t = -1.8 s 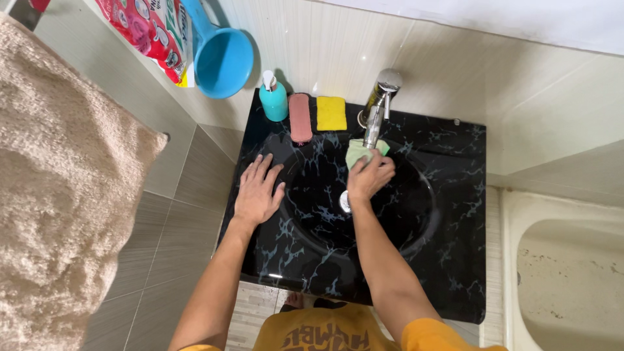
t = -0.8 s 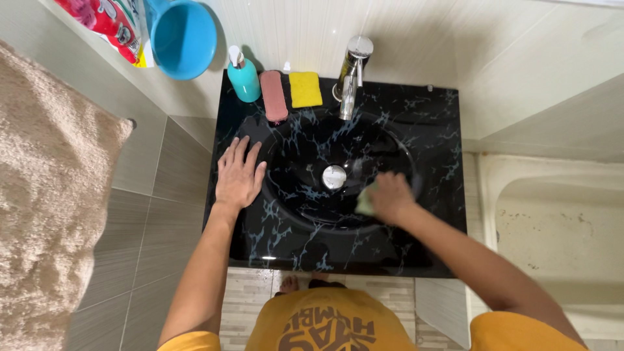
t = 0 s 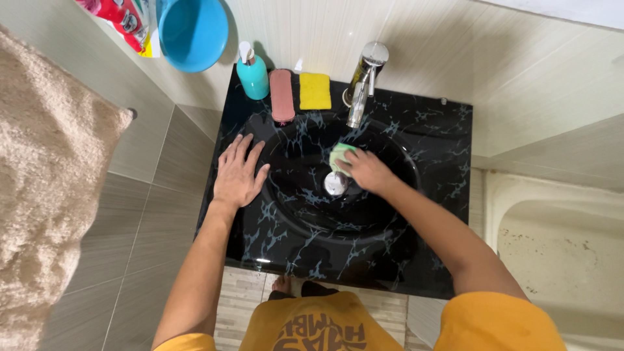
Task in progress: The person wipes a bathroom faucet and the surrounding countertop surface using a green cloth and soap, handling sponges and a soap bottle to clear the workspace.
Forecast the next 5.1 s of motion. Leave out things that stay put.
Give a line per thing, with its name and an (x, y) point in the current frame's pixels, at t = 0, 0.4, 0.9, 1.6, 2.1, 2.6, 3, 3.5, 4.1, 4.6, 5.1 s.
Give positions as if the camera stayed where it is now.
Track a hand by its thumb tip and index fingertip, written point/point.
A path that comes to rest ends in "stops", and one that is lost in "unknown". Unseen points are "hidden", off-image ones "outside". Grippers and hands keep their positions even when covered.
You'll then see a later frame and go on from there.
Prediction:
light green cloth: (342, 158) (329, 200) (266, 182) (315, 246) (448, 238) (423, 261) (304, 247) (427, 267) (452, 276) (297, 264) (404, 288)
left hand: (266, 167)/(260, 142) (266, 166)/(259, 141) (250, 157)/(255, 142) (288, 221)/(290, 195) stops
right hand: (353, 171)/(335, 159) (332, 213)/(328, 200) (268, 181)/(273, 161) (307, 264)/(316, 233) (431, 246)/(452, 227) (407, 270)/(428, 254) (292, 266)/(296, 243) (411, 270)/(434, 257) (458, 272)/(448, 276) (298, 254)/(289, 256) (387, 293)/(414, 270)

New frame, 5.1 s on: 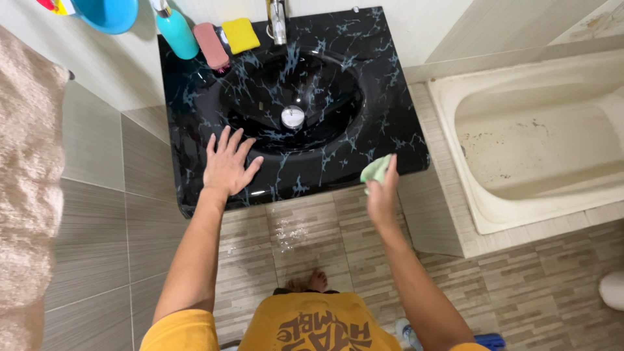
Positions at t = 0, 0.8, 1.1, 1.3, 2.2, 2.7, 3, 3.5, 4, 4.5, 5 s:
light green cloth: (376, 171) (402, 124) (405, 148) (401, 124) (359, 30) (311, 29) (381, 27) (392, 79) (424, 168) (337, 166) (330, 162)
left hand: (260, 158)/(251, 138) (262, 156)/(253, 136) (263, 158)/(255, 136) (264, 158)/(255, 136) (260, 155)/(245, 132) (258, 158)/(244, 135) (259, 157)/(245, 134) (260, 155)/(246, 132) (264, 158)/(253, 138) (313, 187)/(314, 179) (346, 172)/(332, 148)
right hand: (364, 180)/(380, 153) (380, 128)/(399, 106) (377, 145)/(402, 129) (370, 119)/(397, 105) (336, 24)/(357, 7) (295, 42)/(300, 17) (363, 26)/(385, 8) (387, 75)/(401, 70) (421, 172)/(428, 162) (346, 169)/(350, 150) (355, 152)/(354, 133)

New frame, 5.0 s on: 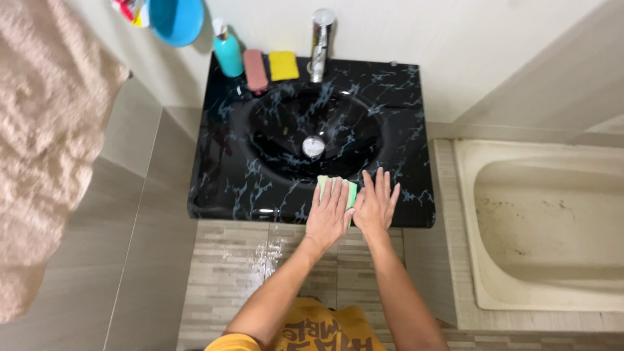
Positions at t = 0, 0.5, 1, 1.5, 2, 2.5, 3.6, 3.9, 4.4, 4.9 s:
light green cloth: (336, 195) (242, 194) (201, 205) (321, 215) (208, 217) (323, 227) (315, 197) (312, 191) (223, 164) (227, 116)
left hand: (349, 208)/(340, 182) (253, 201)/(248, 177) (215, 197)/(184, 205) (333, 192)/(307, 225) (199, 200)/(210, 211) (296, 215)/(308, 203) (291, 185)/(289, 175) (253, 181)/(249, 169) (191, 182)/(189, 172) (203, 175)/(192, 170)
right hand: (362, 191)/(365, 173) (364, 186)/(370, 166) (360, 184)/(365, 164) (363, 186)/(369, 165) (363, 186)/(369, 166) (406, 200)/(399, 189) (320, 205)/(327, 180) (302, 205)/(310, 176) (214, 184)/(209, 159) (216, 135)/(222, 109)

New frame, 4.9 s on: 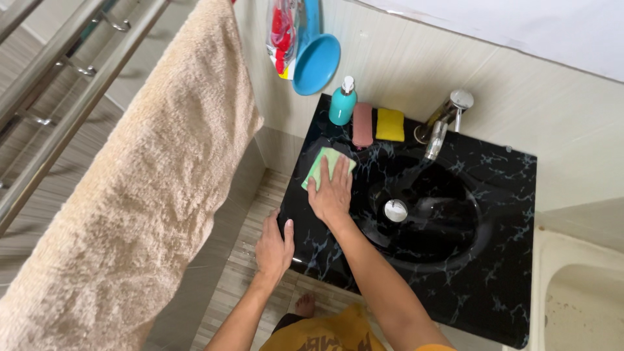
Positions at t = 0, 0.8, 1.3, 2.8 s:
light green cloth: (328, 169) (332, 215) stops
pink sponge: (363, 125) (363, 125) (365, 136) (474, 210)
yellow sponge: (390, 125) (390, 125) (408, 177) (492, 172)
left hand: (288, 223)/(277, 211) (377, 153)/(360, 132) (369, 157)/(357, 141) (479, 241)/(473, 219)
right hand: (309, 183)/(323, 158) (397, 144)/(394, 151) (423, 185)/(421, 187) (472, 212)/(475, 211)

